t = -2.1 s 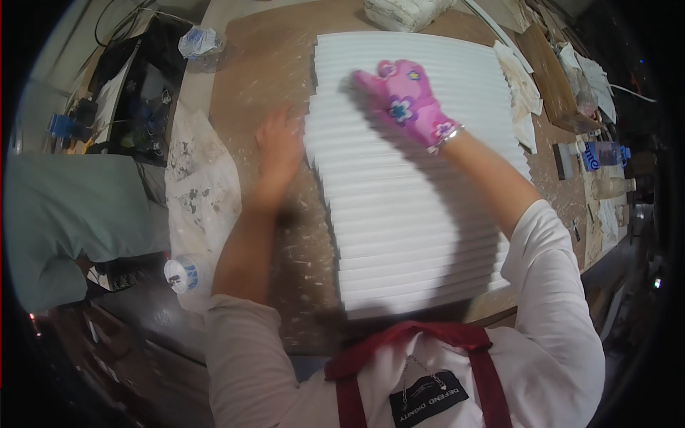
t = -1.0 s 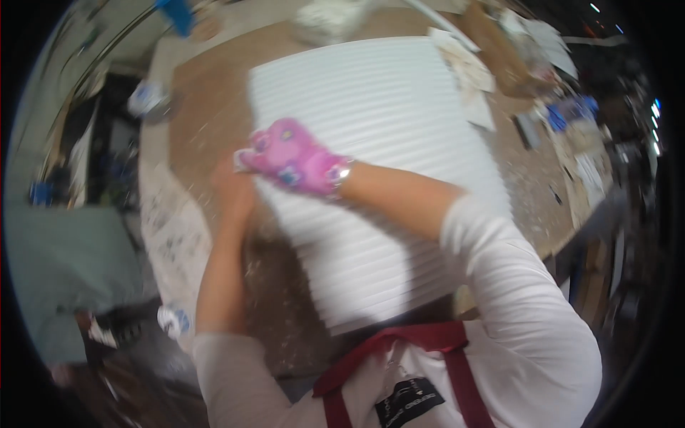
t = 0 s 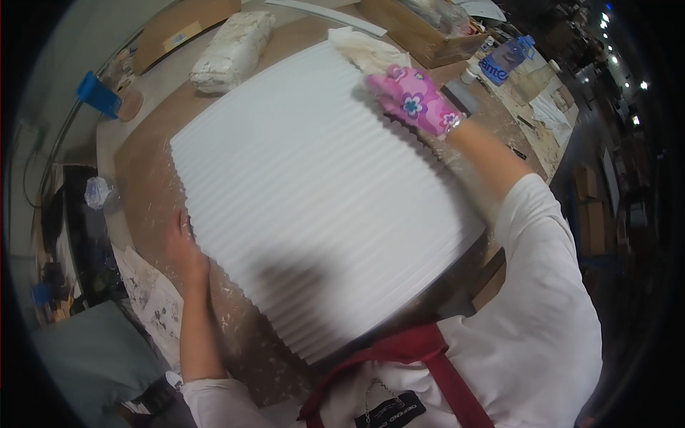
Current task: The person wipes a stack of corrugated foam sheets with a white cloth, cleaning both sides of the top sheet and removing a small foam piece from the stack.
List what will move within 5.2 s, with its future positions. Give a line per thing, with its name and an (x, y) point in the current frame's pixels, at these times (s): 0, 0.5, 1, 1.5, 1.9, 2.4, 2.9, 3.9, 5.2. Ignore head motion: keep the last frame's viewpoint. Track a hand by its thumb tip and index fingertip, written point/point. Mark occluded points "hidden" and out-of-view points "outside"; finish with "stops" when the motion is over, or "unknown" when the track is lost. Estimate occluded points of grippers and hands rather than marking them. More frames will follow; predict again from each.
small white wiping pad: (369, 85) (187, 191) (195, 151) (213, 139) (354, 65) (337, 79) (178, 173) (339, 50) (349, 32)
stack of white corrugated foam sheets: (319, 187) (319, 187) (319, 187) (319, 187) (319, 187) (319, 187) (319, 187) (319, 187) (297, 184)
right hand: (381, 101)/(369, 88) (220, 182)/(206, 175) (204, 162)/(201, 155) (237, 148)/(234, 146) (357, 80)/(351, 70) (360, 83)/(356, 73) (194, 164)/(188, 162) (342, 54)/(346, 49) (350, 38)/(348, 33)

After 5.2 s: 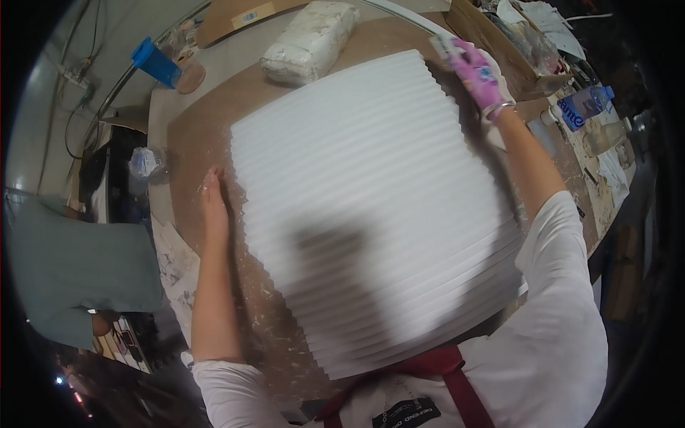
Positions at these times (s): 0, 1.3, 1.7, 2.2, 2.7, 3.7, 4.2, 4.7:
small white wiping pad: (441, 47) (447, 65) (434, 65) (416, 48) (389, 55) (367, 54) (370, 62) (393, 50)
left hand: (213, 175)/(218, 167) (231, 189)/(225, 179) (233, 189)/(228, 177) (230, 191)/(225, 178) (229, 194)/(223, 181) (230, 194)/(224, 183) (234, 191)/(227, 179) (221, 183)/(215, 172)
right hand: (443, 54)/(439, 46) (438, 71)/(446, 69) (429, 68)/(429, 75) (404, 55)/(405, 65) (405, 49)/(416, 46) (365, 73)/(362, 68) (375, 67)/(382, 65) (398, 48)/(399, 41)

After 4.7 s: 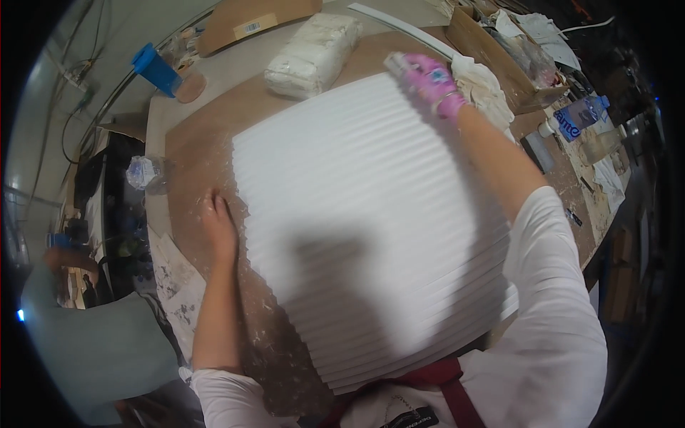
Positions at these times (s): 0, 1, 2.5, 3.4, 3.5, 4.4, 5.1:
small white wiping pad: (394, 64) (395, 48) (271, 136) (333, 127) (332, 125) (351, 95) (292, 113)
left hand: (218, 196)/(212, 184) (233, 139)/(238, 142) (232, 147)/(231, 144) (331, 129)/(323, 129) (332, 125)/(323, 124) (351, 119)/(349, 92) (275, 125)/(277, 105)
right hand: (400, 63)/(400, 56) (402, 50)/(399, 43) (287, 133)/(289, 129) (345, 140)/(341, 105) (354, 133)/(350, 99) (398, 84)/(403, 66) (392, 87)/(403, 66)

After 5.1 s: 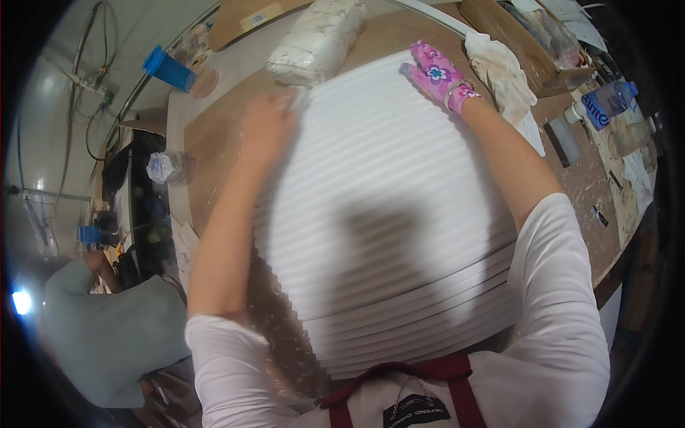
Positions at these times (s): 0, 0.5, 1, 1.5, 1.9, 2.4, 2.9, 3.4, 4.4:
small white wiping pad: (300, 102) (322, 90) (226, 140) (263, 109) (227, 147) (257, 132) (229, 146) (216, 159) (324, 94)
left hand: (282, 114)/(284, 94) (310, 104)/(311, 81) (227, 146)/(222, 129) (261, 125)/(261, 104) (229, 154)/(229, 133) (252, 145)/(252, 126) (231, 157)/(233, 137) (214, 168)/(214, 149) (314, 111)/(313, 86)

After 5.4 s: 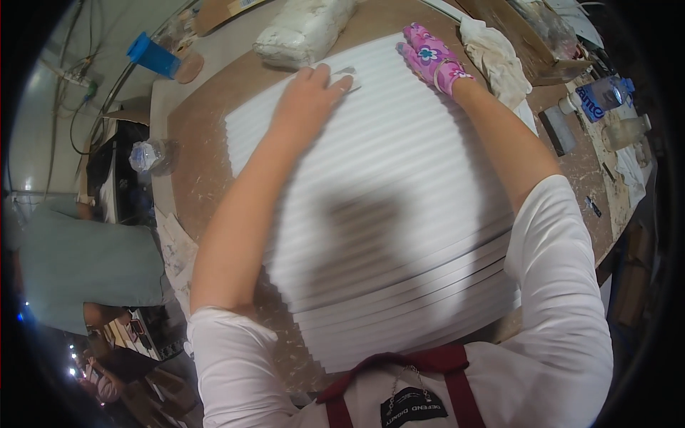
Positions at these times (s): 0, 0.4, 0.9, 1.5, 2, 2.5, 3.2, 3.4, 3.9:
small white wiping pad: (345, 79) (344, 77) (195, 166) (192, 158) (208, 146) (235, 134) (203, 136) (231, 129) (242, 137)
left hand: (321, 99)/(345, 79) (326, 100)/(353, 81) (189, 181)/(197, 160) (192, 175)/(196, 155) (208, 168)/(212, 148) (221, 155)/(222, 134) (204, 153)/(208, 133) (225, 146)/(229, 128) (225, 154)/(234, 140)

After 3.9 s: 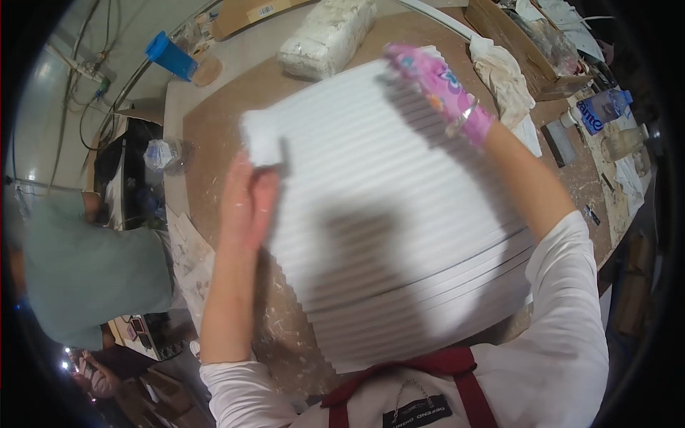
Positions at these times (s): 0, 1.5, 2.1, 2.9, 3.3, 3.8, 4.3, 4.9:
small white wiping pad: (263, 142) (308, 116) (409, 52) (378, 59) (441, 44) (445, 46) (425, 85) (495, 91)
left hand: (246, 158)/(254, 145) (254, 153)/(258, 155) (245, 149)/(247, 145) (253, 144)/(251, 136) (250, 145)/(250, 137) (248, 146)/(246, 140) (246, 147)/(244, 141) (213, 172)/(219, 166)
right hand: (400, 66)/(389, 59) (315, 119)/(319, 114) (418, 64)/(412, 44) (374, 57)/(376, 60) (429, 44)/(437, 44) (453, 58)/(449, 43) (443, 91)/(442, 82) (502, 106)/(498, 84)

